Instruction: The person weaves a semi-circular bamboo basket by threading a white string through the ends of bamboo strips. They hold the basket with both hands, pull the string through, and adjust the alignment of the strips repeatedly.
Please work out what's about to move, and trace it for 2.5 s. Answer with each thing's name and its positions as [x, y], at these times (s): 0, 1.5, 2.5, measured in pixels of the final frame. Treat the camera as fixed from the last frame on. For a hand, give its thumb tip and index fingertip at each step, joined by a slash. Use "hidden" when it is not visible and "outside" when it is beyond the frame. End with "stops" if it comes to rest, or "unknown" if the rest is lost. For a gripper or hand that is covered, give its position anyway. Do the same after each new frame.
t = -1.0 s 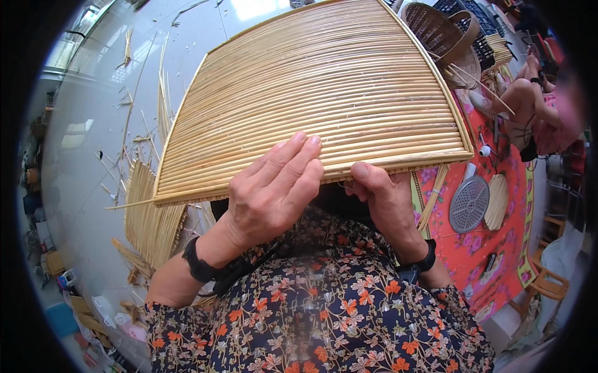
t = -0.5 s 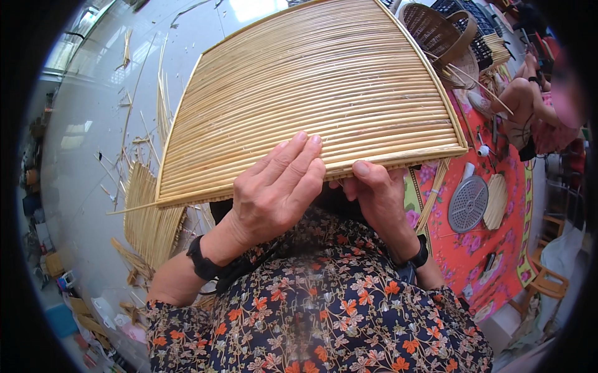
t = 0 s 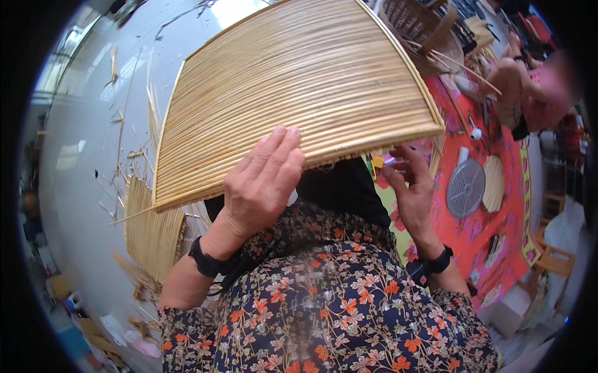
woven bamboo strip panel: [290, 101] [279, 92] [275, 99]
thin white string: [324, 169] [322, 164] [313, 180]
left hand: [294, 159]/[295, 151] [290, 158]/[289, 153] [283, 178]/[287, 174]
right hand: [383, 168]/[391, 144] [419, 118]/[406, 113] [354, 143]/[339, 122]

